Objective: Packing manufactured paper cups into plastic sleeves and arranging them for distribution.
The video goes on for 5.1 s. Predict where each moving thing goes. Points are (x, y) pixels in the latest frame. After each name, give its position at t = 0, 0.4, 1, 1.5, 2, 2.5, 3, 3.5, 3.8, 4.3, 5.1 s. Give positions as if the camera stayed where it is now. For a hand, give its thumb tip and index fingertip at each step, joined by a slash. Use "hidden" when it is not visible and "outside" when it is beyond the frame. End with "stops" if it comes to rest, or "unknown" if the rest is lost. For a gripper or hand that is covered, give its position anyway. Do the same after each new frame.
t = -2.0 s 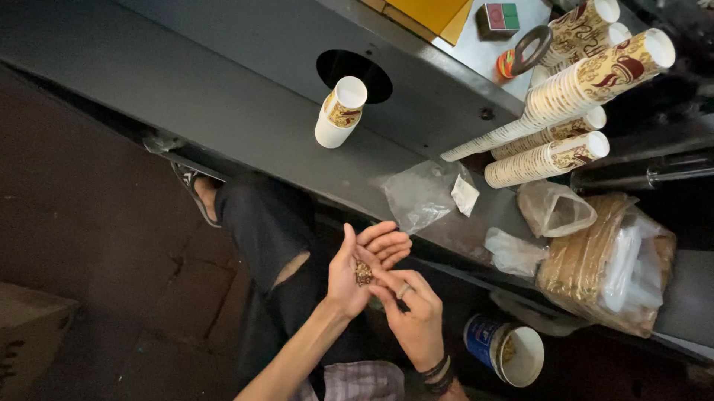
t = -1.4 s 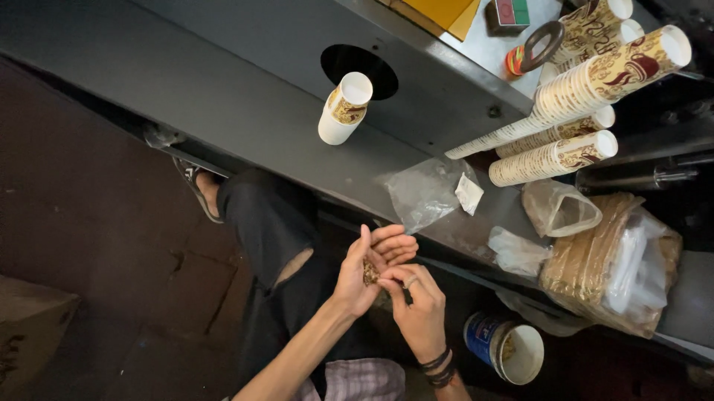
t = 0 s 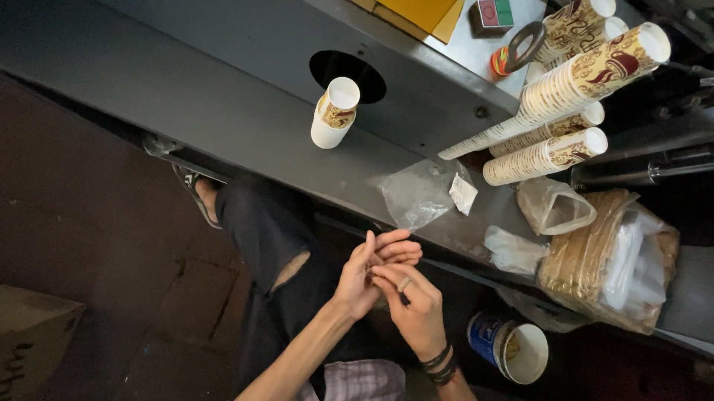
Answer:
right hand: (376, 279)/(377, 267) (381, 278)/(382, 266) (373, 285)/(377, 272) (385, 285)/(391, 274) (567, 198)/(573, 184) (547, 199)/(556, 195) (561, 203)/(560, 196) (529, 234)/(524, 226) (379, 276)/(379, 266) (373, 284)/(379, 265) (400, 277)/(406, 266)

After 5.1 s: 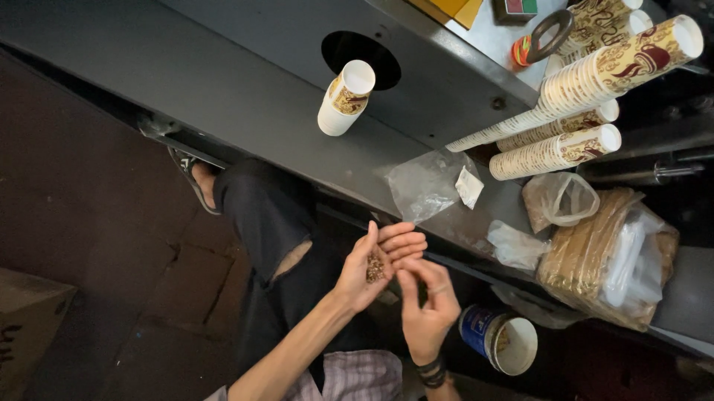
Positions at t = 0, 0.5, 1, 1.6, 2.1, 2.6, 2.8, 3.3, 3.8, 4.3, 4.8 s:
left hand: (369, 222)/(411, 225) (376, 227)/(413, 226) (371, 222)/(411, 222) (375, 226)/(410, 225) (372, 227)/(409, 229) (371, 221)/(426, 229) stops
right hand: (401, 273)/(409, 262) (393, 259)/(391, 238) (382, 280)/(388, 261) (392, 269)/(395, 265) (583, 198)/(583, 191) (443, 267)/(439, 252) (403, 276)/(392, 253) (390, 273)/(388, 262) (392, 268)/(390, 258) (397, 268)/(391, 253) (387, 279)/(384, 267)

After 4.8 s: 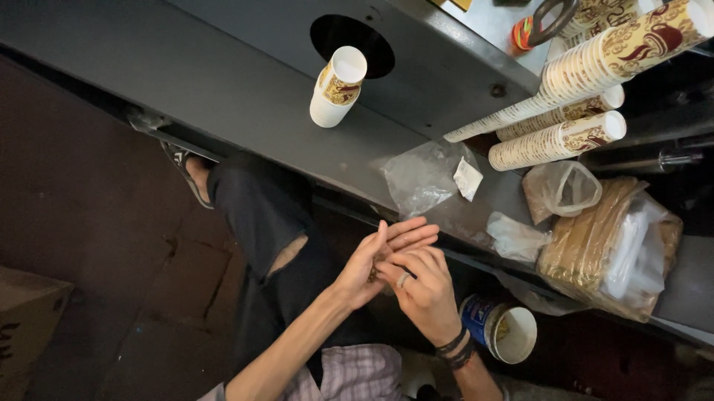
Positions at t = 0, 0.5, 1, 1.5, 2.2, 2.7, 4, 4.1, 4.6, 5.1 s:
right hand: (385, 275)/(382, 263) (403, 271)/(402, 263) (598, 190)/(601, 188) (442, 263)/(448, 254) (390, 276)/(399, 265) (400, 275)/(407, 269) (544, 201)/(551, 189) (543, 196)/(555, 189) (537, 201)/(549, 191) (554, 197)/(556, 190)

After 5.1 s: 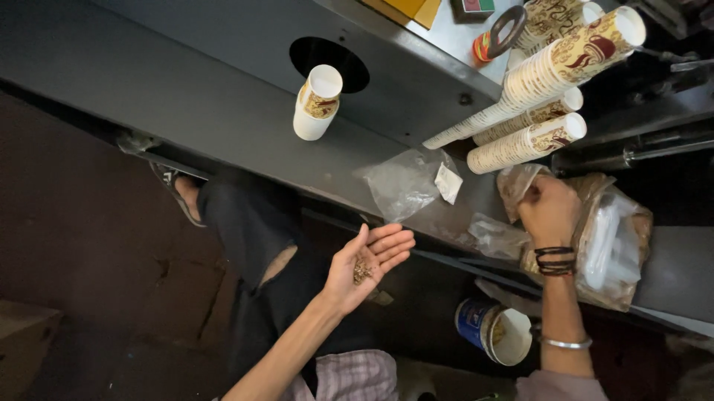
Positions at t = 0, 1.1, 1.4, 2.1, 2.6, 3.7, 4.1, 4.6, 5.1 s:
small pile of brown flakes: (361, 271) (355, 268) (354, 269) (357, 272) (356, 272) (229, 292) (218, 293) (221, 299) (216, 313)
left hand: (361, 224)/(400, 226) (354, 221)/(391, 220) (353, 221)/(390, 220) (362, 230)/(393, 225) (361, 229)/(391, 225) (197, 282)/(233, 238) (176, 283)/(212, 238) (185, 278)/(173, 288) (185, 280)/(218, 242)
right hand: (526, 192)/(527, 185) (356, 277)/(357, 262) (366, 276)/(367, 263) (529, 182)/(529, 174) (533, 185)/(536, 170) (226, 290)/(211, 262) (216, 301)/(194, 275) (212, 299)/(201, 253) (224, 295)/(206, 243)

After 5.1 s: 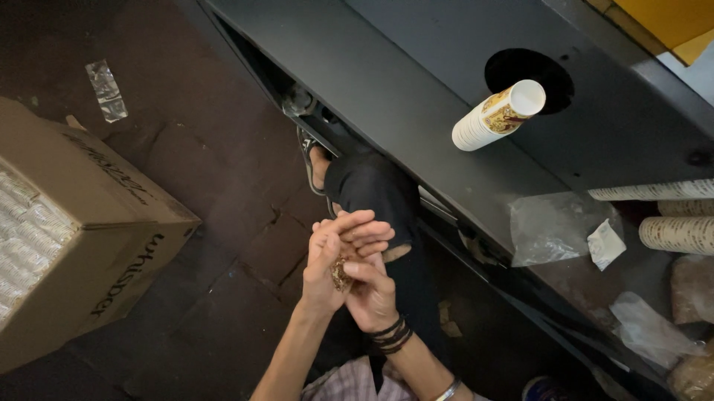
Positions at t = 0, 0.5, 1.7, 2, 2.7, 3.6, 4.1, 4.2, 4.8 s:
small pile of brown flakes: (341, 275) (343, 268) (338, 264) (332, 265) (337, 275) (362, 288) (376, 295) stops
left hand: (331, 236)/(368, 217) (327, 231)/(364, 213) (299, 219)/(335, 206) (295, 219)/(330, 205) (326, 250)/(332, 203) (409, 277)/(409, 216) (396, 281)/(411, 220) stops
right hand: (346, 265)/(343, 217) (344, 268)/(341, 220) (338, 277)/(335, 227) (350, 266)/(336, 224) (451, 238)/(410, 195) (453, 247)/(410, 205) (455, 242)/(415, 207) stops

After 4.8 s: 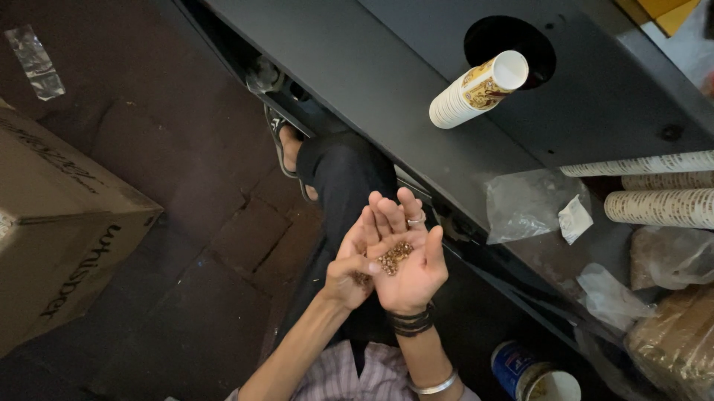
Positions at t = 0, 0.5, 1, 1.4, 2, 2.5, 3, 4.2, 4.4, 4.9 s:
small pile of brown flakes: (361, 280) (365, 277) (379, 270) (394, 271) (405, 282) (410, 269) (404, 271) hidden hidden hidden
small white packet: (575, 219) (575, 219) (575, 219) (575, 219) (575, 219) (575, 219) (575, 219) (575, 219) (575, 219) (584, 253)
left hand: (380, 268)/(396, 204) (371, 257)/(395, 203) (369, 210)/(411, 196) (396, 221)/(431, 215) (404, 227)/(440, 226) (395, 217)/(430, 210) (402, 234)/(430, 225) (443, 246)/(459, 241) (448, 253)/(461, 248) (465, 247)/(485, 241)
right hand: (443, 230)/(404, 191) (449, 227)/(413, 190) (510, 243)/(506, 215) outside outside (411, 325)/(498, 267) (402, 278)/(462, 230) (597, 296)/(615, 286) (597, 268)/(632, 267) (577, 253)/(598, 249)

